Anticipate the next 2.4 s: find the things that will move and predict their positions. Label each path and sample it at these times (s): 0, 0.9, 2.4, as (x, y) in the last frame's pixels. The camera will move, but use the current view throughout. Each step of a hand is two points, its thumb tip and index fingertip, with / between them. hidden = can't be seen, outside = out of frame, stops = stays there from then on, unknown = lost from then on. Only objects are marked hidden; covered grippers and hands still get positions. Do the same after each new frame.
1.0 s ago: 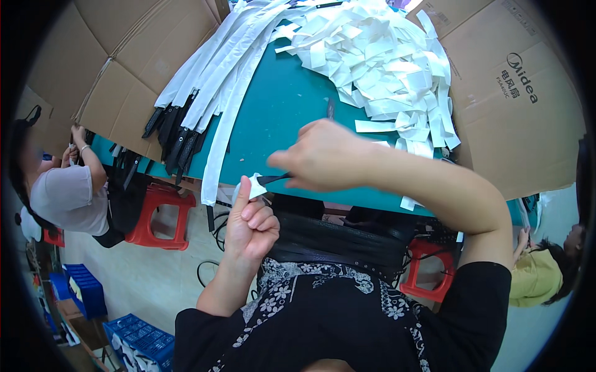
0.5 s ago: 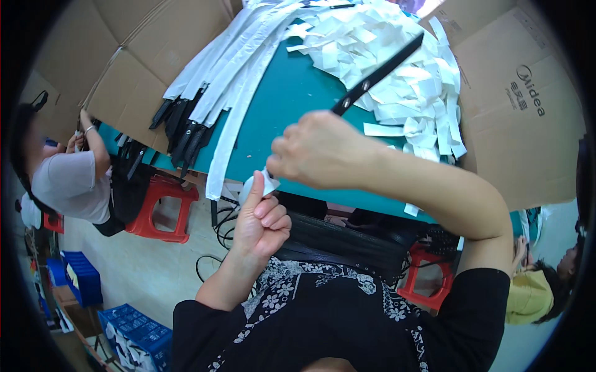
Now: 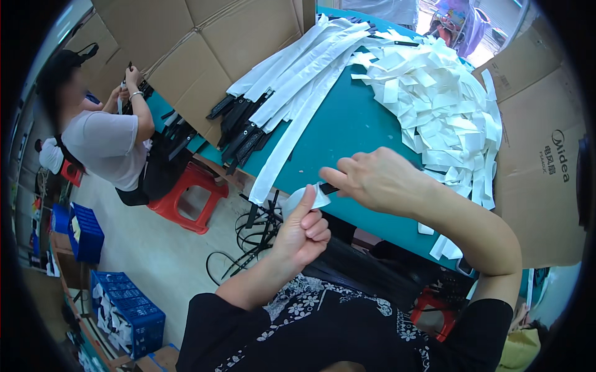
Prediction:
white fabric sleeve: (318, 197) (306, 64) hidden
left hand: (300, 187)/(308, 208) (263, 118)/(260, 113) (431, 110)/(427, 104)
right hand: (350, 193)/(343, 178) outside (436, 172)/(436, 171)

